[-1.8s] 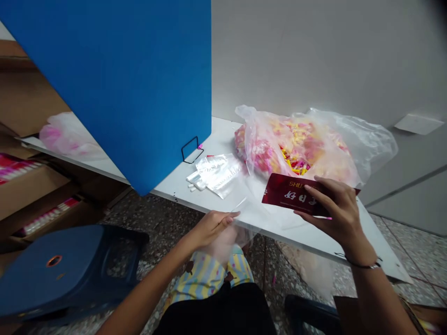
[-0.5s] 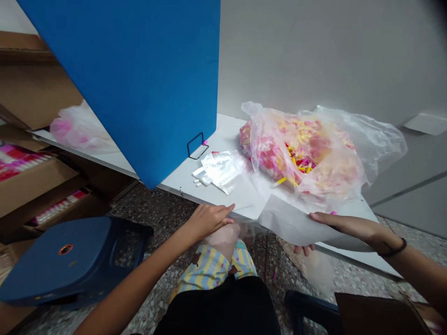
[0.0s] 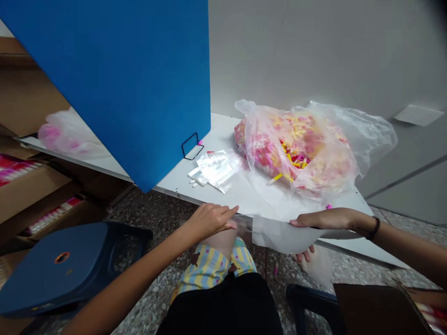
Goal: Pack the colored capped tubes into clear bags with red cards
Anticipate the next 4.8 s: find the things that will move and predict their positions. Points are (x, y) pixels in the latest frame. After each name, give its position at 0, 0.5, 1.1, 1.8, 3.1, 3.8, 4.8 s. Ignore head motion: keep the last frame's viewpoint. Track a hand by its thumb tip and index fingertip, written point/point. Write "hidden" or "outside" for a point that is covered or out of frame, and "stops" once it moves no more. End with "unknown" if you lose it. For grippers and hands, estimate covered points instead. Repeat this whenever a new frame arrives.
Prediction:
red printed card: (297, 234) (280, 220) (265, 216) (262, 211) (247, 201) (246, 201) (251, 204)
clear plastic sleeve bag: (239, 223) (235, 216) (224, 208) (220, 206) (243, 201) (242, 201) (245, 204)
yellow capped tube: (275, 179) (275, 179) (275, 179) (275, 179) (275, 179) (290, 174) (299, 190)
left hand: (235, 228)/(238, 209) (232, 213)/(229, 213) (239, 225)/(246, 204) (247, 218)/(254, 197) (274, 213)/(279, 185) (251, 207)/(250, 189) (265, 207)/(260, 193)
right hand: (290, 224)/(299, 259) (274, 208)/(272, 221) (282, 212)/(285, 211) (276, 205)/(278, 205) (277, 197)/(278, 199) (294, 172)/(291, 170) (298, 188)/(298, 191)

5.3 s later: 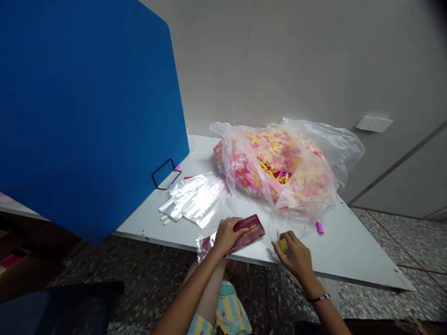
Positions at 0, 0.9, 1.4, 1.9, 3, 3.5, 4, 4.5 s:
red printed card: (235, 236) (235, 239) (235, 239) (235, 240) (234, 240) (234, 241) (231, 245) (225, 249)
clear plastic sleeve bag: (227, 239) (227, 241) (226, 241) (227, 241) (226, 242) (226, 243) (222, 249) (217, 254)
yellow capped tube: (281, 243) (259, 231) (261, 234) (259, 234) (258, 234) (258, 236) stops
left hand: (248, 230)/(245, 221) (250, 233)/(246, 221) (251, 235)/(246, 221) (250, 233)/(246, 220) (248, 233)/(245, 220) (248, 231)/(245, 219) (245, 233)/(244, 221) (260, 252)/(252, 220)
right hand: (278, 242)/(281, 241) (261, 219)/(258, 217) (261, 219)/(257, 220) (256, 221)/(258, 220) (253, 216)/(256, 221) (252, 219)/(255, 223) (253, 218)/(253, 221) (251, 225)/(252, 226)

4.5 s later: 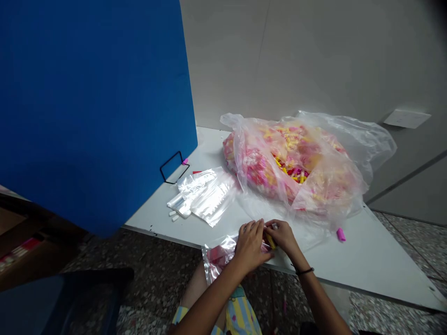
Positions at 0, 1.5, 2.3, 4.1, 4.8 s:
red printed card: (236, 249) (249, 306) (261, 300) (258, 249) (248, 247)
clear plastic sleeve bag: (227, 254) (247, 311) (261, 300) (261, 257) (249, 252)
yellow capped tube: (270, 240) hidden hidden (237, 222) (222, 235)
left hand: (274, 256)/(266, 221) (260, 247)/(260, 253) (258, 235)/(256, 239) (228, 230)/(226, 232) (218, 245)/(215, 254)
right hand: (264, 226)/(264, 227) (264, 257)/(262, 257) (259, 237)/(258, 238) (290, 210)/(291, 217) (274, 261)/(275, 248)

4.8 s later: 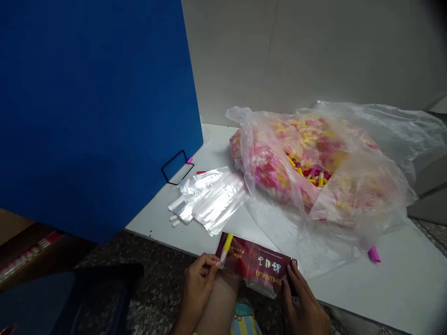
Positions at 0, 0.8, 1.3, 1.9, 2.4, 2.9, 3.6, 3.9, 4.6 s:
red printed card: (256, 263) (252, 264) (250, 269) (249, 267) (255, 266) (259, 262) (257, 267) (258, 263) (262, 255)
clear plastic sleeve bag: (257, 271) (256, 268) (254, 273) (255, 270) (261, 271) (264, 265) (262, 268) (264, 267) (266, 258)
yellow capped tube: (226, 248) (222, 251) (220, 259) (223, 264) (227, 262) (229, 253) (231, 261) (233, 259) (238, 259)
left hand: (220, 260)/(218, 270) (219, 274)/(216, 269) (213, 281)/(214, 285) (216, 278)/(218, 266) (224, 263)/(223, 268) (227, 245)/(226, 247) (231, 262)/(225, 270) (228, 259)/(225, 267) (236, 258)/(229, 262)
right hand: (288, 284)/(289, 266) (288, 278)/(282, 262) (287, 272)/(279, 256) (286, 268)/(278, 254) (288, 271)/(284, 257) (288, 271)/(284, 256) (289, 272)/(285, 256) (290, 271)/(286, 256) (290, 257)/(287, 241)

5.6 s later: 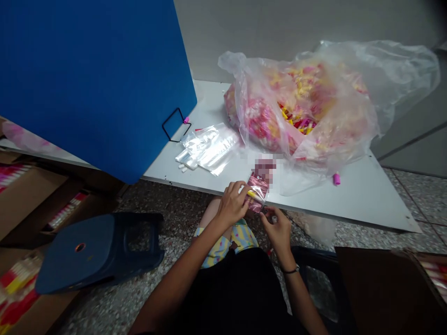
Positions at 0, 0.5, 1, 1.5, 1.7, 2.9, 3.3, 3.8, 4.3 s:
red printed card: (260, 184) (256, 177) (254, 176) (255, 176) (255, 176) (253, 173) (253, 174) (252, 172) (245, 192)
clear plastic sleeve bag: (261, 180) (256, 171) (253, 171) (255, 171) (255, 172) (252, 167) (251, 169) (249, 167) (232, 195)
yellow capped tube: (256, 196) (256, 190) (255, 190) (255, 189) (256, 189) (255, 183) (255, 184) (256, 183) (260, 193)
left hand: (245, 201)/(251, 189) (250, 193)/(250, 178) (249, 194)/(247, 176) (249, 194)/(249, 177) (250, 194)/(250, 176) (257, 194)/(261, 184) (260, 193)/(264, 185) (257, 194)/(261, 184) (267, 201)/(265, 179)
right hand: (263, 213)/(265, 208) (265, 196)/(262, 187) (266, 192)/(266, 192) (267, 193)/(264, 187) (268, 193)/(266, 190) (258, 210)/(261, 190) (255, 198)/(258, 185) (256, 197)/(260, 182) (305, 201)/(296, 199)

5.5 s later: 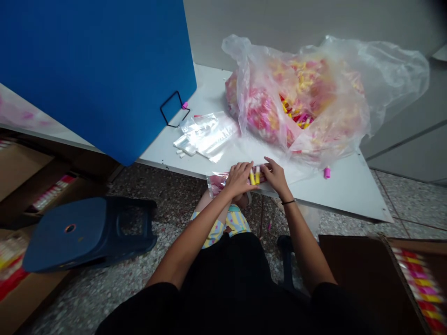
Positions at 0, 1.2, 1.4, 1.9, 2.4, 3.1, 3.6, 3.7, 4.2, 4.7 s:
red printed card: (237, 181) (245, 184) (247, 187) (248, 191) (253, 193) (244, 190) (245, 195) (245, 196) (243, 196) (250, 195)
clear plastic sleeve bag: (228, 182) (241, 193) (244, 197) (249, 209) (256, 208) (249, 202) (248, 209) (246, 210) (237, 213) (240, 209)
yellow capped tube: (252, 177) (248, 181) (249, 184) (246, 187) (249, 196) (242, 195) (244, 194) (241, 194) (244, 196) (252, 194)
yellow capped tube: (258, 175) (249, 175) (250, 178) (246, 181) (249, 190) (241, 189) (243, 189) (240, 189) (244, 190) (253, 189)
left hand: (259, 188)/(255, 163) (240, 165)/(242, 170) (242, 171)/(242, 175) (238, 176)/(238, 181) (245, 187)/(245, 187) (234, 184)/(232, 188) (239, 185)/(238, 184) (239, 184)/(238, 185) (244, 191)/(243, 189) (245, 193)/(249, 195)
right hand: (263, 165)/(263, 160) (257, 172)/(258, 175) (260, 177)/(265, 189) (254, 175)/(259, 187) (251, 176)/(255, 186) (240, 180)/(242, 188) (240, 178)/(243, 185) (237, 184)/(241, 186) (247, 175)/(251, 184) (259, 185)/(256, 191)

